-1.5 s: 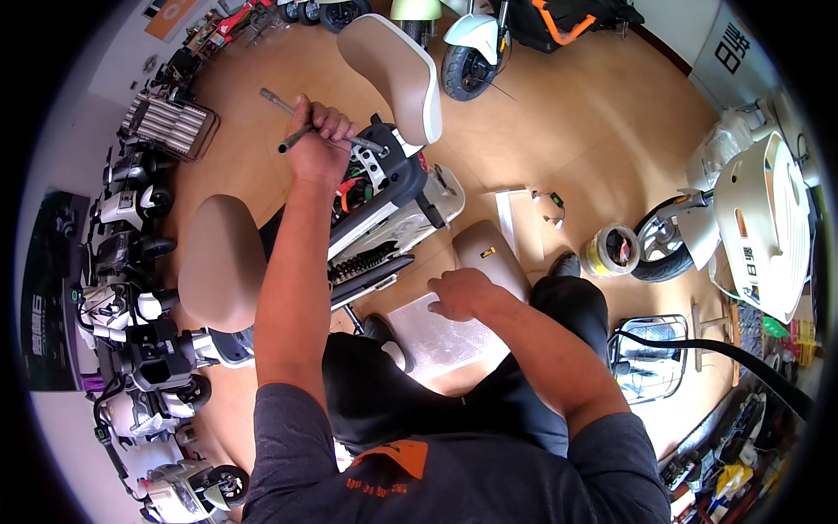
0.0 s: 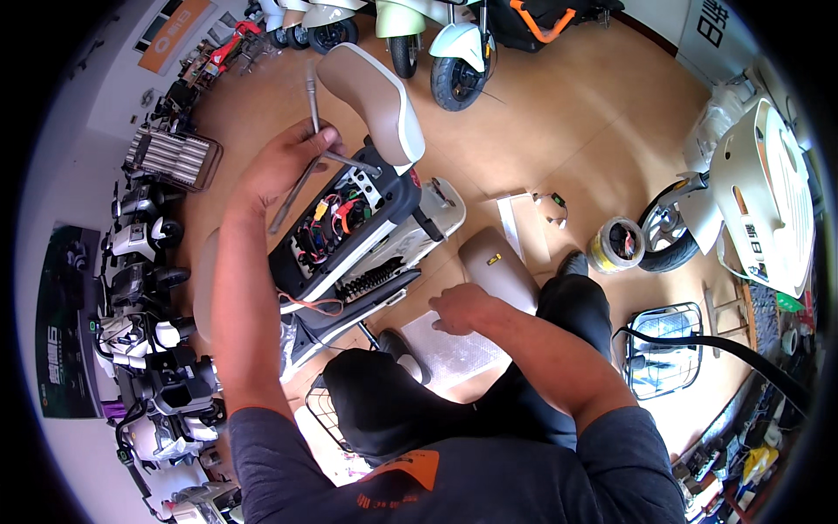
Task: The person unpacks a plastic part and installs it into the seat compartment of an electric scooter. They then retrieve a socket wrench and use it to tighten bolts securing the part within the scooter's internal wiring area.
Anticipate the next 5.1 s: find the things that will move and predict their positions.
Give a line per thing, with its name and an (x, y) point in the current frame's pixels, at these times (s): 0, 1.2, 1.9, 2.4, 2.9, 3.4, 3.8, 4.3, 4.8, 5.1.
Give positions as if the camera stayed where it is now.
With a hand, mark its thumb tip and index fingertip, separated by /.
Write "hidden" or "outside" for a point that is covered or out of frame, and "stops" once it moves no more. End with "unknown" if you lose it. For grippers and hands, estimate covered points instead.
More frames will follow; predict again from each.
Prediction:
Y-shaped metal socket wrench: (319, 149) (309, 152) (313, 146) (319, 155) (318, 149) (314, 148) (324, 156) (306, 156) (323, 161) (343, 184)
left hand: (330, 132)/(335, 138) (317, 149)/(317, 130) (333, 139)/(328, 127) (321, 139)/(330, 143) (290, 153)/(305, 132) (334, 140)/(336, 132) (335, 135)/(336, 125) (271, 171)/(297, 155) (301, 159)/(330, 155) (329, 173)/(356, 173)
right hand: (438, 327)/(441, 308) (437, 329)/(439, 310) (436, 328)/(438, 309) (436, 329)/(439, 310) (439, 330)/(443, 311) (435, 327)/(439, 309) (436, 330)/(439, 310) (437, 330)/(440, 312) (429, 296)/(425, 280) (395, 280)/(368, 273)

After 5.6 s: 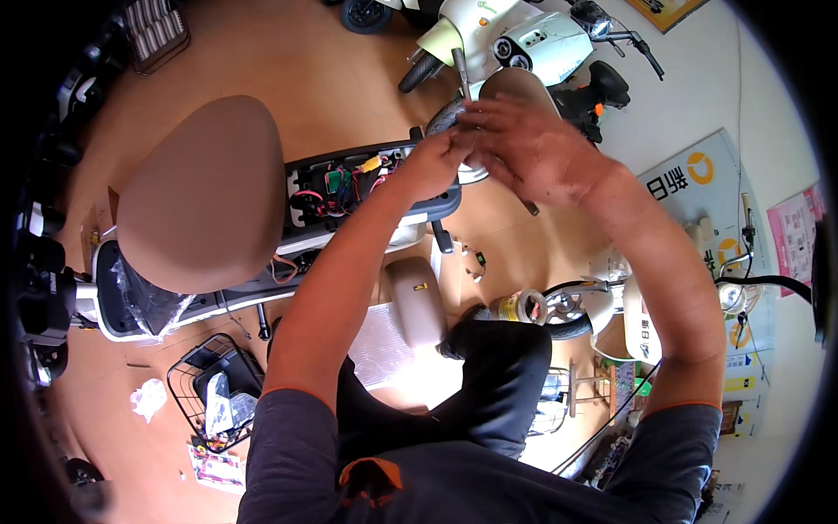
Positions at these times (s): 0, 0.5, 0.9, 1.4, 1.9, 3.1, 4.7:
Y-shaped metal socket wrench: (477, 131) (469, 132) (474, 131) (469, 131) (496, 171) (471, 132) (465, 142)
left hand: (472, 145)/(477, 142) (434, 172)/(437, 163) (433, 184)/(437, 169) (435, 183)/(436, 165) (436, 184)/(435, 166) (447, 169)/(441, 161) (413, 182)/(415, 167)
right hand: (500, 161)/(459, 128) (471, 150)/(457, 141) (477, 151)/(474, 146) (467, 155)/(468, 150) (492, 176)/(483, 168) (470, 140)/(467, 132) (474, 147)/(480, 143)

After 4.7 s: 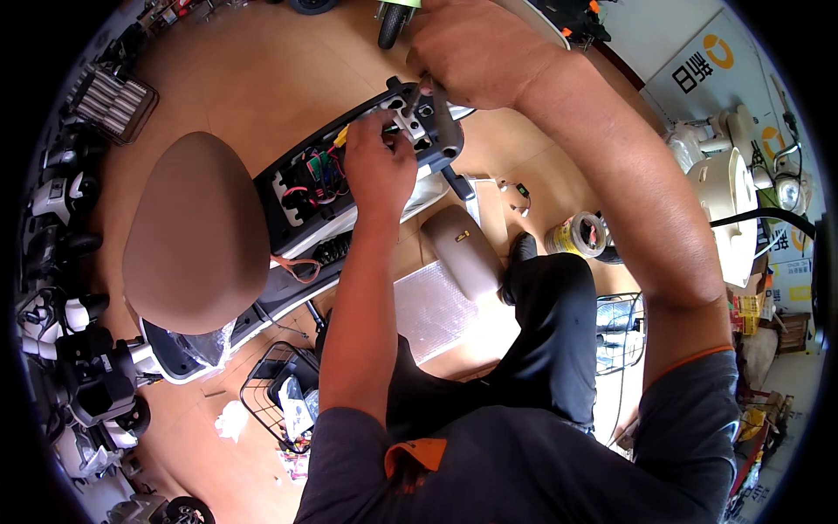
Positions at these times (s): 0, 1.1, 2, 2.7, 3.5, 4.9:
Y-shaped metal socket wrench: (429, 72) (385, 100) (388, 110) (386, 94) (391, 93) (393, 98)
left hand: (401, 135)/(395, 119) (404, 129)/(403, 126) (382, 84)/(389, 80) (397, 98)/(389, 84) (394, 98)/(399, 84) (399, 102)/(406, 96)
right hand: (442, 73)/(448, 66) (398, 112)/(400, 102) (406, 133)/(396, 113) (401, 130)/(403, 119) (408, 129)/(397, 104) (410, 129)/(397, 107)

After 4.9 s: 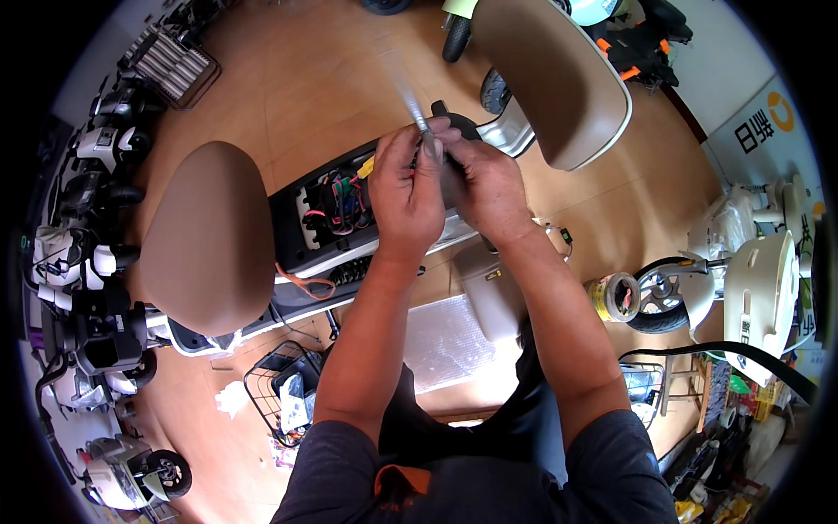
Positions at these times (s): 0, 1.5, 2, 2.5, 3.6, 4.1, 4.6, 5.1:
Y-shaped metal socket wrench: (427, 132) (402, 115) (387, 119) (373, 109) (382, 112) (388, 133) (456, 79) (442, 81)
left hand: (429, 140)/(440, 132) (433, 93)/(444, 98) (417, 125)/(409, 125) (415, 112)/(392, 115) (414, 123)/(383, 118) (438, 128)/(415, 132) (408, 176)/(396, 148) (403, 175)/(395, 153)
right hand: (444, 168)/(432, 142) (434, 171)/(430, 147) (426, 167)/(423, 159) (420, 175)/(414, 157) (436, 185)/(431, 149) (419, 167)/(427, 149) (440, 130)/(444, 117) (431, 131)/(431, 125)

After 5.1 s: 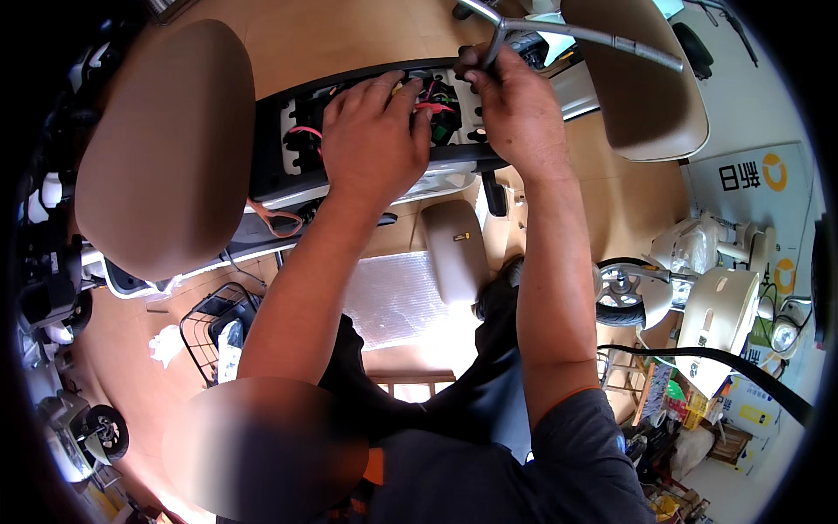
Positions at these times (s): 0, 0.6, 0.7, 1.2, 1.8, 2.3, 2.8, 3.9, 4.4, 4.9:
Y-shaped metal socket wrench: (503, 26) (506, 18) (512, 22) (488, 25) (490, 30) (488, 39) (490, 36) (476, 40) (456, 51) (460, 48)
left hand: (421, 110)/(417, 84) (421, 113)/(415, 79) (440, 106)/(425, 61) (523, 54)/(504, 16) (506, 11)/outside (508, 10)/(525, 12) outside (482, 12)/(476, 13) outside/(491, 17) (443, 11)/(481, 27)
right hand: (471, 72)/(471, 65) (461, 70)/(479, 66) (464, 72)/(480, 69) (462, 79)/(475, 81) (463, 77)/(469, 61) (460, 80)/(468, 76) (453, 82)/(470, 80) (454, 84)/(461, 80) stops

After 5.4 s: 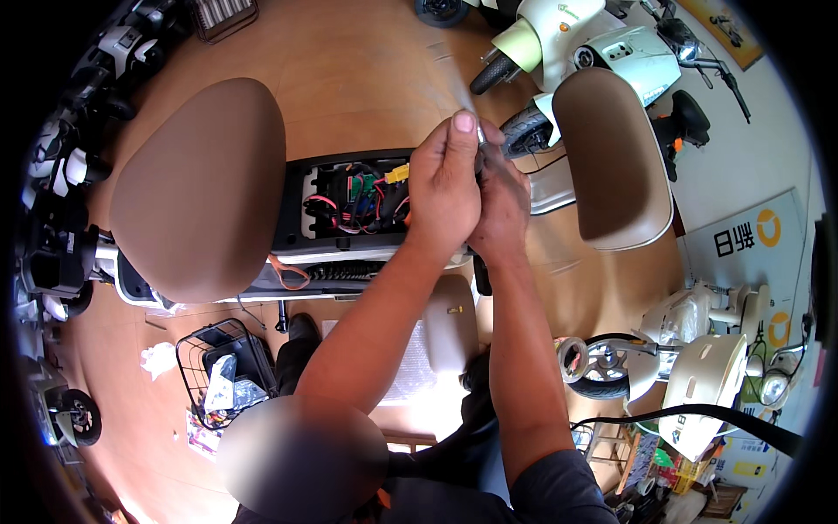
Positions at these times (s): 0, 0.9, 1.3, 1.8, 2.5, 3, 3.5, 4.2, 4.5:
Y-shaped metal socket wrench: (479, 141) (476, 155) (469, 134) (455, 155) (443, 130) (418, 122) (421, 109) (423, 122) (458, 154)
left hand: (469, 116)/(494, 131) (473, 146)/(489, 149) (485, 152)/(470, 115) (460, 141)/(456, 123) (481, 152)/(447, 110) (439, 121)/(453, 128) (406, 90)/(434, 91) (407, 106)/(438, 125) (443, 140)/(466, 145)
right hand: (459, 174)/(469, 169) (454, 173)/(464, 165) (453, 174)/(458, 169) (452, 175)/(456, 162) (442, 171)/(450, 166) (436, 180)/(445, 167) (435, 171)/(441, 167) (434, 187)/(463, 149) (476, 203)/(511, 146)

